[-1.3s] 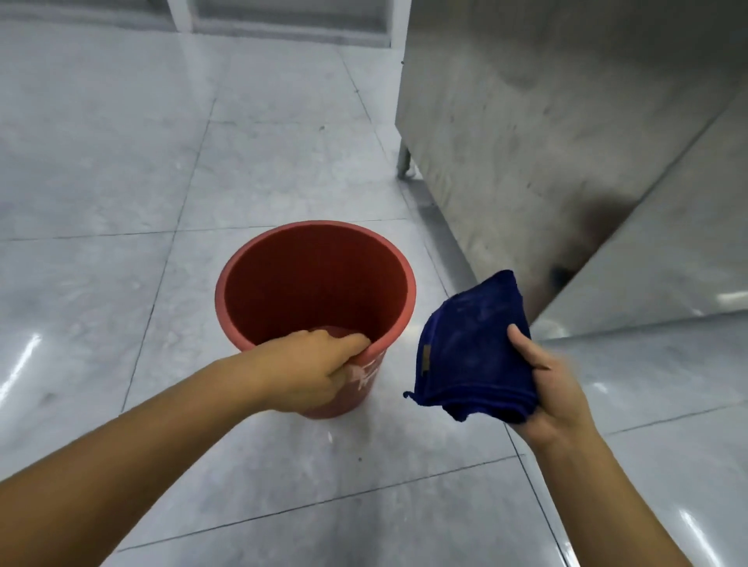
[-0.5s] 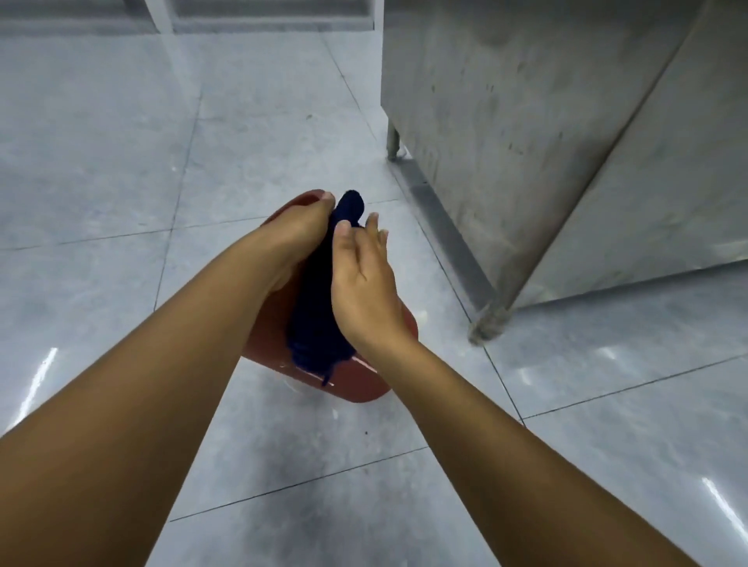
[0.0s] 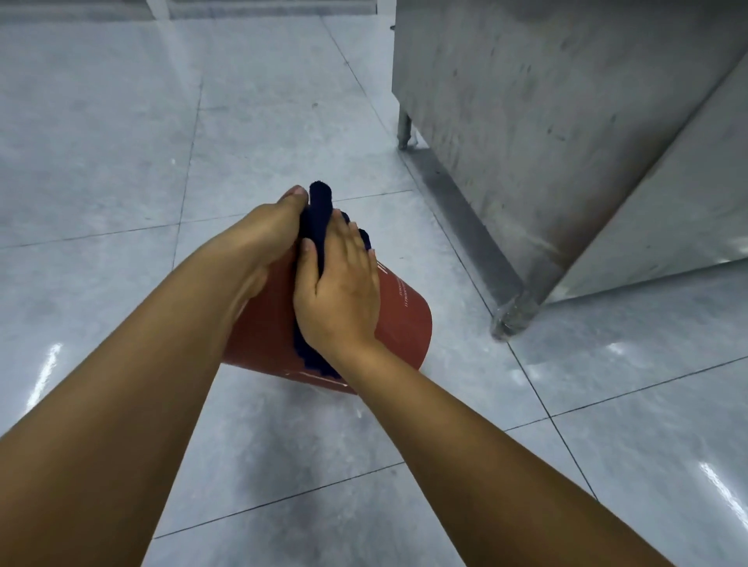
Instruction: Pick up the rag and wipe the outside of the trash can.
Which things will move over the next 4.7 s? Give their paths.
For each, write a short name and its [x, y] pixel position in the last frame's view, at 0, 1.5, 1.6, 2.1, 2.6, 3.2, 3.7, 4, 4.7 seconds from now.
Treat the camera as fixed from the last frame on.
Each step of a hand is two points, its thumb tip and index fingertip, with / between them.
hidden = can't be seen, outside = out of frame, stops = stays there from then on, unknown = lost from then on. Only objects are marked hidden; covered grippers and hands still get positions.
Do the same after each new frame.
red plastic trash can: [321, 306] [310, 313] [303, 318] [305, 322] [326, 334] [313, 343] [317, 332] [316, 326] [299, 332]
dark blue rag: [318, 275] [348, 297] [373, 311] [398, 296] [326, 285] [417, 344] [336, 303] [369, 332] [334, 314]
left hand: [306, 187]/[324, 222] [266, 195]/[267, 224] [253, 201]/[259, 229] [271, 207]/[288, 229] [308, 187]/[333, 229] [300, 259]/[308, 268] [341, 206]/[350, 245] [324, 223]/[335, 265] [356, 213]/[376, 254]
right hand: [309, 240]/[329, 208] [339, 257]/[350, 236] [367, 272]/[380, 255] [417, 250]/[399, 277] [315, 249]/[335, 218] [436, 295]/[420, 303] [331, 237]/[343, 209] [373, 273]/[372, 270] [353, 227]/[350, 217]

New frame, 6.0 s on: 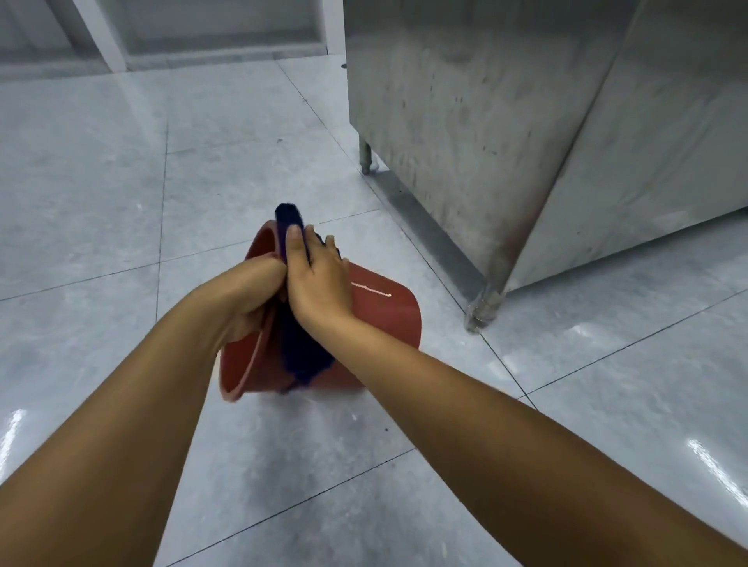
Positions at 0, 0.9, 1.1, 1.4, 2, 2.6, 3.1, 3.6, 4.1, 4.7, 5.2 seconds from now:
red plastic trash can: [318, 318] [304, 317] [287, 317] [295, 333] [295, 342] [318, 343] [321, 341] [310, 314] [289, 309] [280, 335] [326, 330]
dark blue rag: [294, 304] [383, 318] [322, 297] [321, 315] [394, 348] [327, 323] [409, 358] [353, 306] [347, 325] [356, 335] [328, 298]
left hand: [300, 276]/[326, 271] [314, 297]/[323, 291] [304, 319]/[324, 306] [285, 333]/[309, 313] [309, 257]/[316, 287] [307, 207]/[332, 241] [318, 253]/[328, 272] [306, 295]/[336, 267] [298, 317]/[339, 281] [334, 262]/[337, 288] [301, 314]/[312, 312]
right hand: [287, 228]/[290, 225] [388, 267]/[375, 288] [319, 217]/[307, 231] [309, 240]/[320, 222] [403, 290]/[391, 308] [310, 249]/[308, 220] [408, 300]/[403, 315] [349, 252]/[343, 257] [349, 252]/[346, 260] [363, 283]/[349, 292] [305, 252]/[316, 231]

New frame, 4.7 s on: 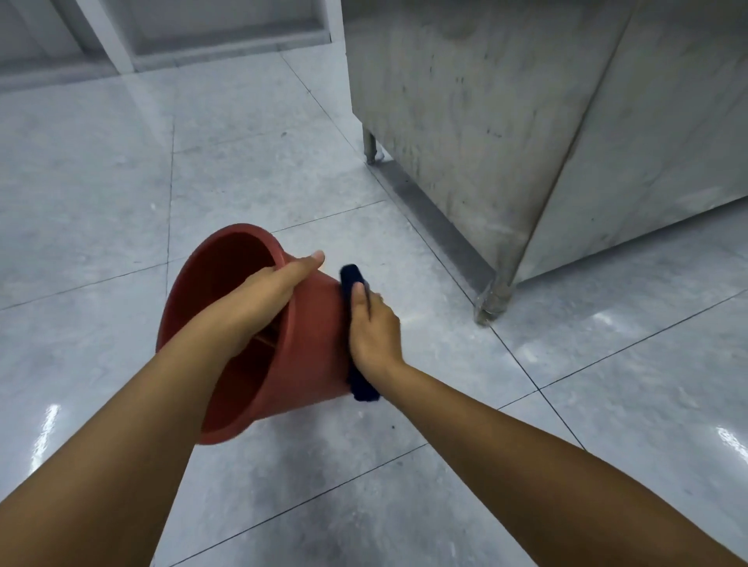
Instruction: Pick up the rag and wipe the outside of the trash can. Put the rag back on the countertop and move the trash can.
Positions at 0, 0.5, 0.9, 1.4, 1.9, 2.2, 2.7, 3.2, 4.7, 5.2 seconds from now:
red plastic trash can: [275, 337] [320, 332] [317, 327] [332, 316] [314, 322] [313, 324] [310, 341] [310, 333] [305, 287] [305, 287]
dark blue rag: [356, 333] [325, 298] [403, 331] [355, 287] [357, 326] [397, 379] [353, 300] [393, 398] hidden hidden
left hand: [327, 261]/[334, 287] [294, 315]/[305, 314] [296, 321]/[308, 316] [310, 316]/[326, 300] [299, 328]/[327, 305] [346, 258]/[351, 272] [349, 303]/[357, 301] [359, 336]/[370, 330] unknown
right hand: [362, 280]/[349, 289] [299, 251]/[312, 228] [400, 276]/[412, 271] [354, 234]/[345, 238] [352, 267]/[364, 244] [414, 307]/[408, 319] [351, 221]/[334, 245] [409, 322]/[398, 350] unknown

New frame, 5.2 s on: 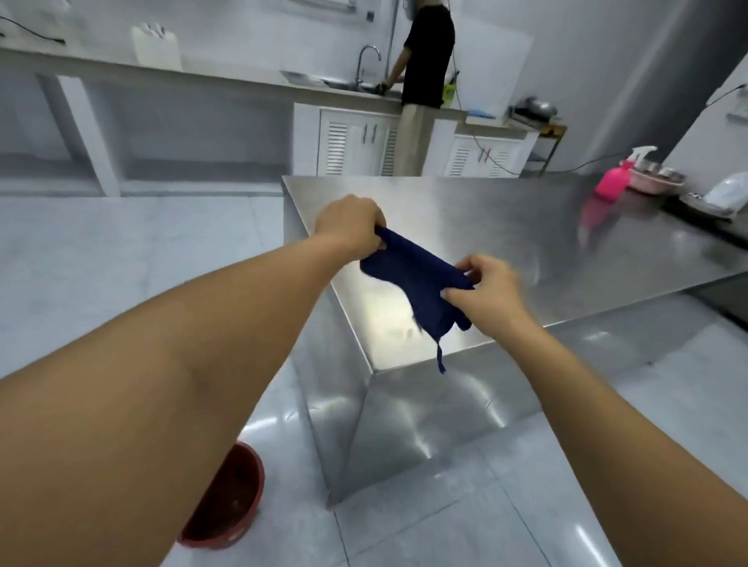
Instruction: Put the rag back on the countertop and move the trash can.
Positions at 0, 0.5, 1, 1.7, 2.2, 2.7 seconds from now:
red plastic trash can: [222, 500] [222, 500] [222, 500] [221, 488] [294, 560] [379, 562]
dark blue rag: [418, 281] [407, 308] [376, 301] hidden hidden hidden
left hand: [380, 243]/[382, 236] [352, 290]/[350, 277] [176, 429]/[181, 427] [186, 527]/[175, 530] outside outside
right hand: [449, 293]/[449, 281] [395, 340]/[395, 336] [258, 437]/[253, 434] [238, 526]/[241, 524] outside outside

